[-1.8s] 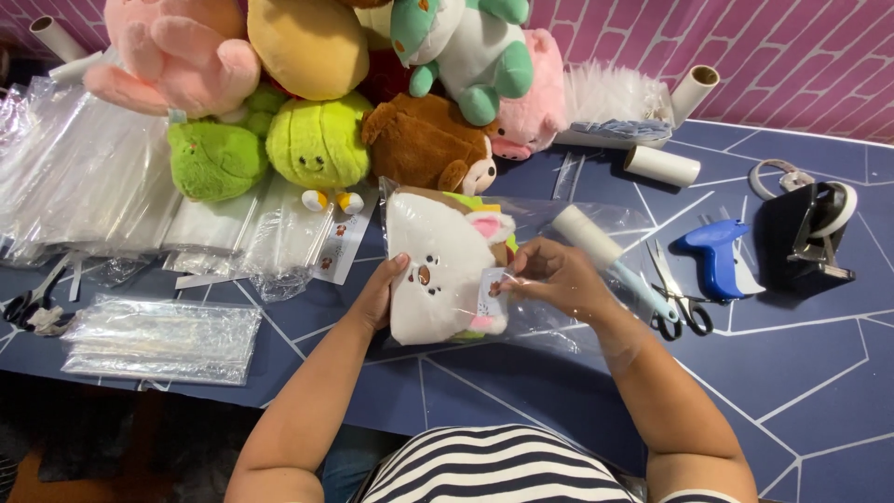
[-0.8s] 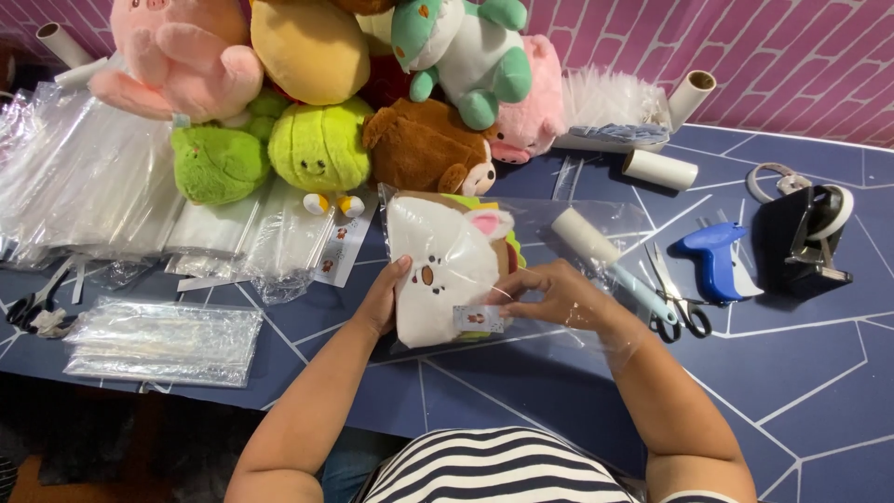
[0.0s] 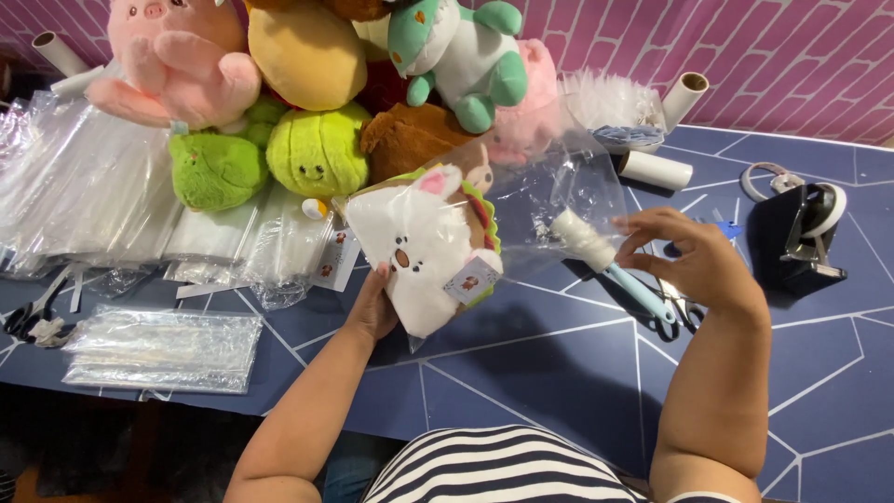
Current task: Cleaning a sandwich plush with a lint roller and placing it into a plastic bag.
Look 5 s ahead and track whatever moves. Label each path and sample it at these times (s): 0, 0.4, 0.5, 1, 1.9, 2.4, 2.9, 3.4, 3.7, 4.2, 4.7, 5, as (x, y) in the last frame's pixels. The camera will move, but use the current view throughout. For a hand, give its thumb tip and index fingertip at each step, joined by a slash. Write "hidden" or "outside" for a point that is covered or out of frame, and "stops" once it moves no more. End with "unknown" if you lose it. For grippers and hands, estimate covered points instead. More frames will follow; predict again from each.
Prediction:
white sandwich plush: (423, 249) (432, 250) (431, 247) (507, 269) (503, 271) (499, 285) (486, 293) (490, 286) (488, 280) (492, 272) stops
clear plastic bag: (482, 224) (482, 209) (481, 205) (515, 227) (517, 237) (511, 239) (493, 240) (497, 231) (492, 225) (497, 218) (497, 224) (500, 238)
left hand: (385, 265)/(402, 256) (422, 284)/(423, 255) (423, 283)/(425, 256) (399, 259)/(412, 225) (427, 209)/(393, 169) (380, 191)/(370, 182) (411, 195)/(383, 142) (430, 201)/(433, 202) (416, 192)/(420, 198) (400, 181)/(386, 156) (400, 187)/(406, 181) (419, 202)/(416, 185)
right hand: (624, 260)/(614, 224) (687, 193)/(647, 163) (630, 210)/(594, 176) (616, 198)/(605, 191) (666, 185)/(665, 181) (697, 196)/(720, 204) (591, 214)/(639, 148) (590, 200)/(662, 137) (583, 201)/(612, 158) (601, 198)/(592, 191) (595, 197)/(601, 182) (593, 203)/(608, 174)

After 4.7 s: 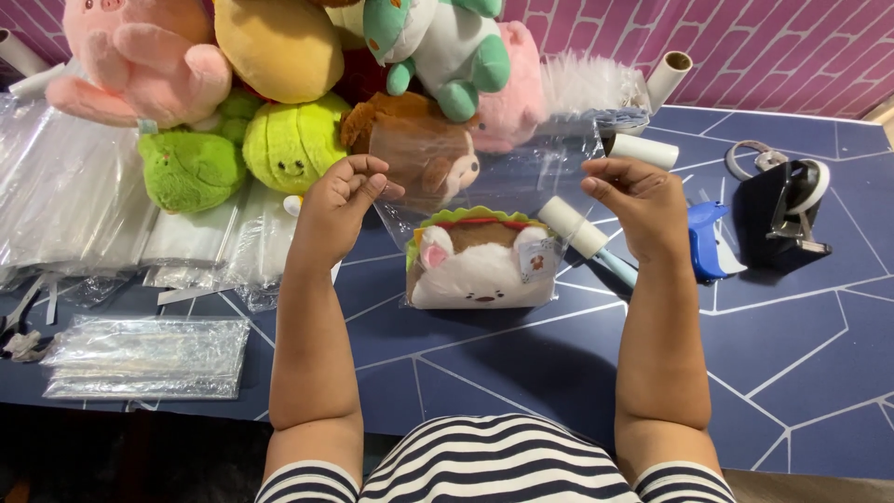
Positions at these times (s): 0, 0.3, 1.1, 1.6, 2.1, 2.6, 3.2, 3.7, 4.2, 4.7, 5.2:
white sandwich plush: (482, 261) (487, 260) (486, 262) (486, 260) (486, 259) (486, 258) (486, 256) (484, 253) (480, 253) (480, 252) (465, 250)
clear plastic bag: (483, 212) (487, 227) (488, 239) (486, 232) (486, 229) (486, 226) (486, 223) (484, 225) (481, 226) (483, 231) (469, 228)
left hand: (381, 177)/(387, 172) (402, 192)/(397, 175) (397, 186)/(393, 180) (393, 172)/(376, 164) (408, 183)/(407, 161) (407, 183)/(401, 158) (416, 196)/(405, 164) (417, 199)/(402, 171) (411, 202)/(399, 168) (407, 200)/(398, 189) (390, 190)/(387, 189)
right hand: (581, 180)/(587, 164) (580, 186)/(594, 156) (589, 181)/(600, 172) (585, 175)/(603, 165) (590, 176)/(580, 168) (580, 184)/(580, 167) (573, 197)/(580, 167) (574, 207)/(582, 170) (576, 207)/(585, 171) (578, 202)/(592, 173) (569, 176)/(591, 126)

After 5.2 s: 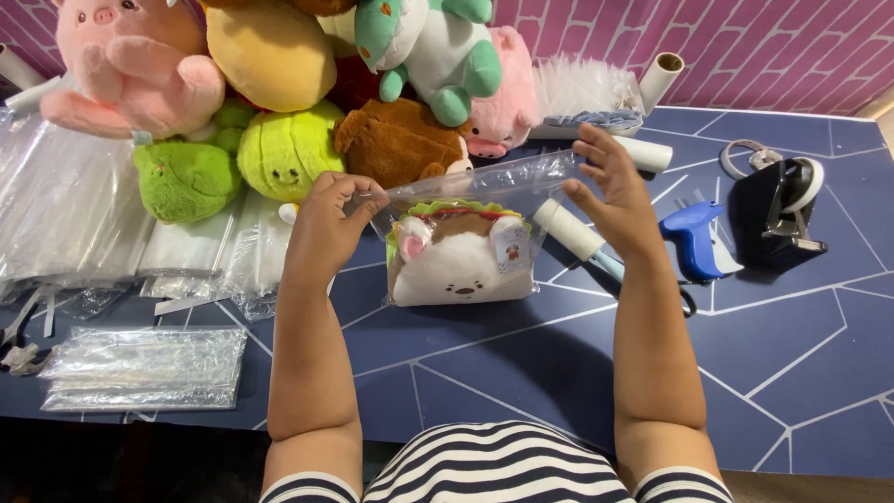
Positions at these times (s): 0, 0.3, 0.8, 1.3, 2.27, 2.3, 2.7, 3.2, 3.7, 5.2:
clear plastic bag: (464, 235) (460, 237) (463, 235) (466, 240) (466, 238) (466, 238) (470, 234) (474, 240) (473, 244) (474, 252)
left hand: (384, 198)/(381, 198) (386, 193)/(381, 195) (385, 190)/(386, 194) (387, 185)/(389, 189) (405, 189)/(392, 168) (405, 188)/(392, 168) (388, 180)/(382, 170) (390, 187)/(407, 183) (407, 214)/(407, 192) (411, 211)/(409, 212)
right hand: (561, 181)/(582, 132) (549, 177)/(549, 166) (569, 177)/(568, 159) (555, 192)/(568, 184) (557, 171)/(557, 162) (558, 170)/(558, 161) (562, 169)/(557, 170) (574, 179)/(563, 172) (549, 198)/(562, 172) (541, 198)/(549, 201)

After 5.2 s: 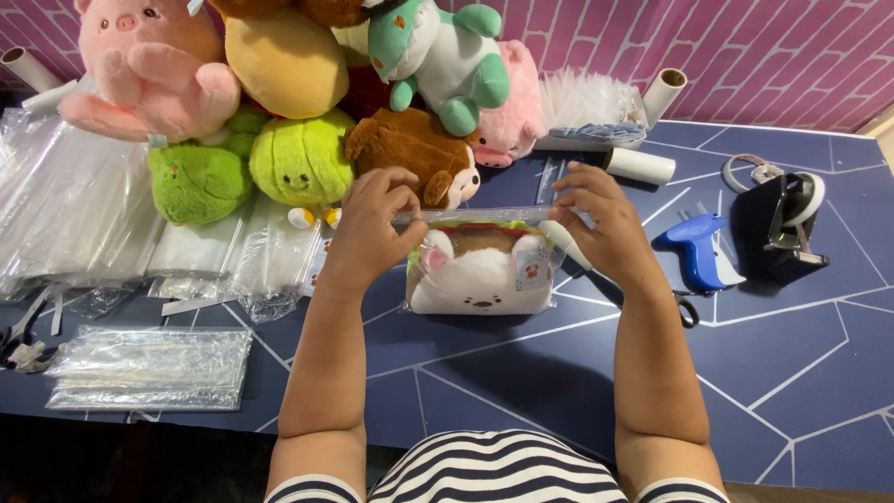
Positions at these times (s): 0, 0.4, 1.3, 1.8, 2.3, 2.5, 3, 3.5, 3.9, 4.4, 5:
white sandwich plush: (481, 271) (479, 270) (475, 280) (470, 288) (468, 291) (471, 288) (473, 276) (481, 272) (478, 240) (478, 272) (473, 274)
clear plastic bag: (481, 260) (479, 259) (475, 271) (470, 281) (469, 279) (471, 277) (474, 262) (481, 261) (476, 233) (469, 281) (467, 283)
left hand: (419, 218)/(417, 219) (437, 216)/(438, 211) (471, 220)/(462, 231) (453, 245)/(424, 243) (426, 227)/(400, 238) (424, 222)/(413, 228) (420, 181)/(417, 199) (417, 196)/(408, 201) (414, 218)/(409, 210) (405, 330)/(433, 348) (456, 327)/(474, 340)
right hand: (547, 208)/(554, 211) (547, 204)/(546, 205) (494, 225)/(502, 201) (484, 234)/(500, 228) (481, 233)/(499, 230) (483, 231)/(500, 231) (484, 208)/(500, 216) (489, 206)/(507, 211) (493, 229)/(520, 227) (460, 329)/(476, 321) (476, 347)/(476, 335)

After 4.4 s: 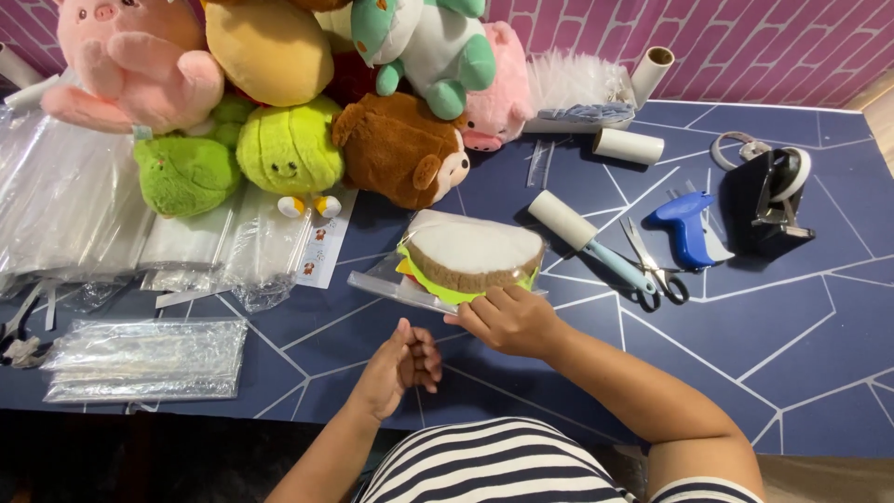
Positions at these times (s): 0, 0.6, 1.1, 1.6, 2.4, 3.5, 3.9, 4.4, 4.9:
piece of clear tape: hidden hidden hidden (785, 202) (799, 229) (550, 263) (431, 315) hidden hidden
left hand: (402, 318)/(430, 335) (452, 313)/(471, 326) (452, 317)/(466, 315) (453, 317)/(469, 312) (457, 319)/(473, 313) (455, 318)/(471, 328) (447, 316)/(468, 327) stops
right hand: (455, 314)/(472, 306) (472, 333)/(473, 321) (784, 178)/(783, 181) (795, 196)/(799, 206) (808, 234)/(808, 240) (563, 286)/(550, 234) (453, 342)/(417, 301) (455, 342)/(418, 299) (459, 333)/(455, 281)

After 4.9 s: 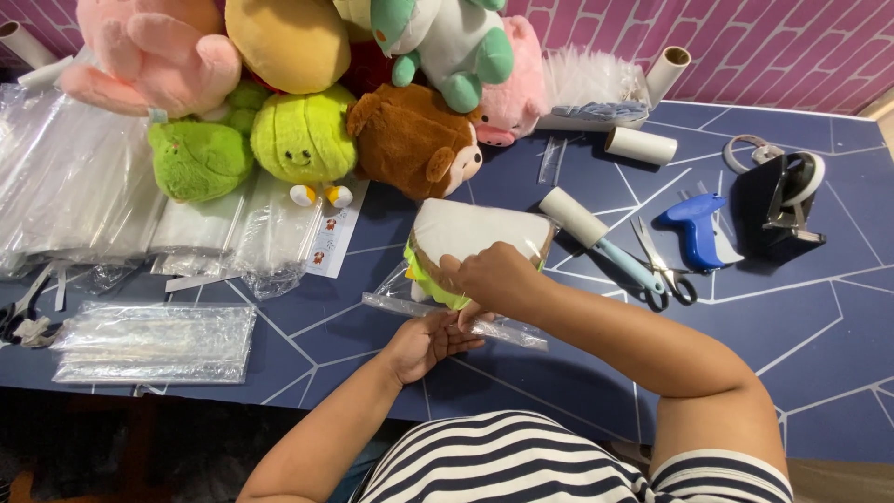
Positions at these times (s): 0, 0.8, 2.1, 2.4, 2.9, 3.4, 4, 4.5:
white sandwich plush: (475, 249) (470, 254) (479, 255) (487, 257) (501, 260) (496, 255) (545, 223) (835, 49)
clear plastic bag: (467, 267) (465, 272) (470, 273) (483, 269) (501, 244) (495, 239) (543, 201) (836, 44)
left hand: (451, 309)/(475, 318) (453, 309)/(482, 314) (454, 302)/(481, 319) (472, 290)/(514, 315) (435, 248)/(383, 188) (387, 189)/(399, 182) (513, 246)/(476, 205) (502, 263)/(481, 221)
right hand: (467, 328)/(465, 275) (480, 308)/(487, 251) (564, 272)/(537, 237) (533, 300)/(540, 245) (548, 265)/(568, 215) (525, 295)/(560, 211) (571, 271)/(613, 209) (846, 92)/outside

